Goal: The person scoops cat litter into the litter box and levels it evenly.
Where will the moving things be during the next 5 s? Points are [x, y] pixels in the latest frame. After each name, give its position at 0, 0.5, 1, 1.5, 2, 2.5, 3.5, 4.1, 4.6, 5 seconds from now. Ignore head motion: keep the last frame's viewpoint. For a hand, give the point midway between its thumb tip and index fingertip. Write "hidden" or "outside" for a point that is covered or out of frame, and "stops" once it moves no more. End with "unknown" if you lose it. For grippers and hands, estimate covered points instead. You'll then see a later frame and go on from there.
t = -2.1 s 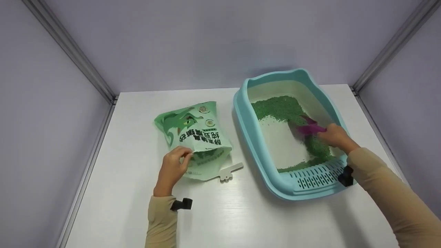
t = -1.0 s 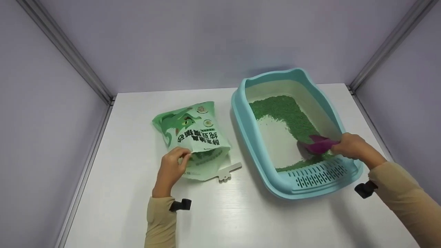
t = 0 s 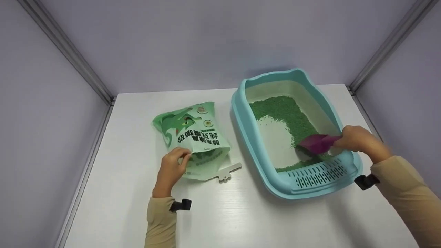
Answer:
purple plastic scoop: [322, 143] [305, 141] [296, 137] [294, 134] [284, 137] [268, 150] [243, 177] [235, 192] [230, 201] [228, 202]
right hand: [336, 146] [324, 151] [314, 153] [313, 152] [305, 158] [292, 170] [268, 190] [261, 202] [254, 210] [252, 210]

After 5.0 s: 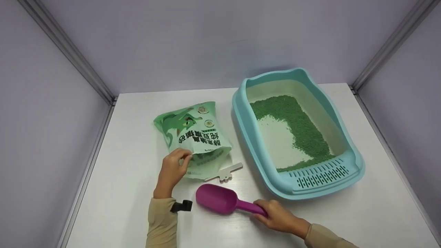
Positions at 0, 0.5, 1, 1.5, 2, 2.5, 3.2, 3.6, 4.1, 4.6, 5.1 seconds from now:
left hand: [194, 155] [194, 155] [193, 156] [186, 163] [179, 167] [176, 170] [177, 174] [171, 174] [165, 171] stops
right hand: [253, 210] [255, 211] [251, 210] [241, 197] [231, 168] [232, 151] [230, 149] [233, 146] [234, 142] stops

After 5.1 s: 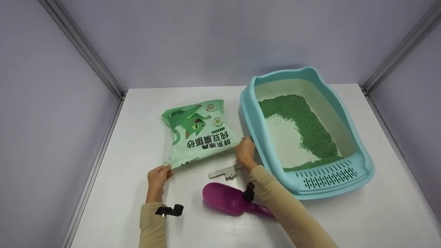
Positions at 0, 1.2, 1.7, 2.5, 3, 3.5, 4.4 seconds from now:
white bag clip: [229, 171] [228, 171] [232, 165] [227, 163] [216, 160] [212, 159] [207, 155]
right hand: [242, 141] [231, 175] [235, 170] [229, 162] [220, 163] [215, 163] [209, 160]

